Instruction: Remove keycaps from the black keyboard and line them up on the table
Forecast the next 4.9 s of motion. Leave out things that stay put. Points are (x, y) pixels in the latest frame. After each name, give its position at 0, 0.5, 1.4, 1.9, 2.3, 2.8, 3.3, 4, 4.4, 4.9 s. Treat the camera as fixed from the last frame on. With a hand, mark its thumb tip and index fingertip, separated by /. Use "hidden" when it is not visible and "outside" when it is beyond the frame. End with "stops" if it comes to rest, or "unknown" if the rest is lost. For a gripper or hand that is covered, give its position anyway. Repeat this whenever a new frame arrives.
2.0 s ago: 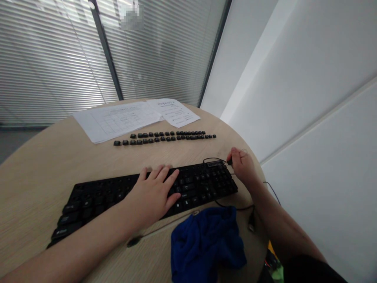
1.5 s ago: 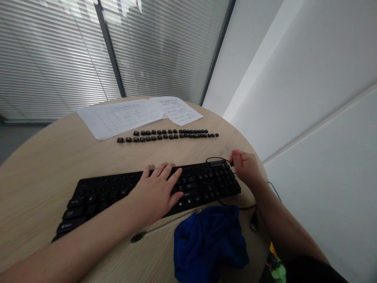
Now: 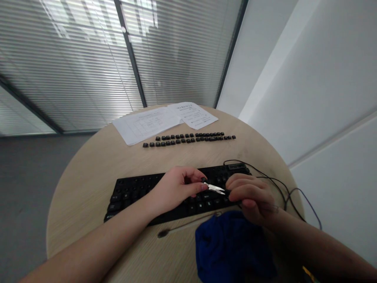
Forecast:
keycap puller with black handle: (234, 196) (248, 189) hidden hidden hidden (273, 138) (261, 158) (258, 159) (256, 160) (255, 161)
black keycap: (204, 185) (198, 171) (237, 149) (239, 134) stops
left hand: (209, 188)/(208, 185) (204, 178)/(204, 173) (203, 183)/(207, 171) (193, 187)/(192, 169) (193, 189)/(192, 170) (196, 189)/(195, 168) (198, 189)/(197, 170) stops
right hand: (244, 205)/(230, 204) (256, 203)/(235, 195) (239, 153)/(237, 149) (241, 137)/(239, 136) (239, 137)/(236, 136) (278, 122)/(260, 134) (258, 145)/(257, 159) (252, 149)/(254, 161) (251, 151)/(255, 163) (251, 157)/(250, 164)

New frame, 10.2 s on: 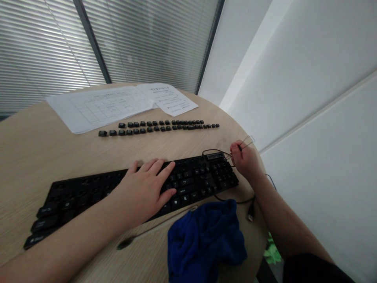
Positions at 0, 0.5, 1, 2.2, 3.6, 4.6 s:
keycap puller with black handle: (238, 150) (236, 150) (234, 152) (244, 148) (209, 168) (217, 180)
black keycap: hidden hidden hidden (228, 156) (175, 177) (170, 163)
left hand: (173, 187)/(173, 165) (173, 187)/(173, 164) (174, 186)/(173, 164) (175, 186)/(174, 165) (178, 186)/(181, 171) (172, 170)/(173, 163)
right hand: (232, 145)/(231, 152) (230, 147)/(228, 151) (229, 148)/(226, 152) (244, 139)/(239, 147) (215, 167)/(203, 170) (225, 178)/(199, 176)

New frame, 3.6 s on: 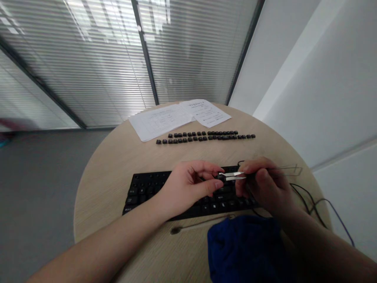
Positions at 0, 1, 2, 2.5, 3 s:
keycap puller with black handle: (253, 174) (262, 187) hidden hidden hidden
black keycap: (221, 178) (215, 166) (248, 160) (259, 133) (256, 133)
left hand: (224, 186)/(224, 174) (219, 172)/(216, 167) (225, 197)/(227, 202) (208, 192)/(213, 173) (206, 194)/(213, 174)
right hand: (260, 173)/(247, 175) (271, 185)/(243, 181) (252, 163)/(246, 156) (260, 137)/(257, 136) (256, 136)/(252, 134)

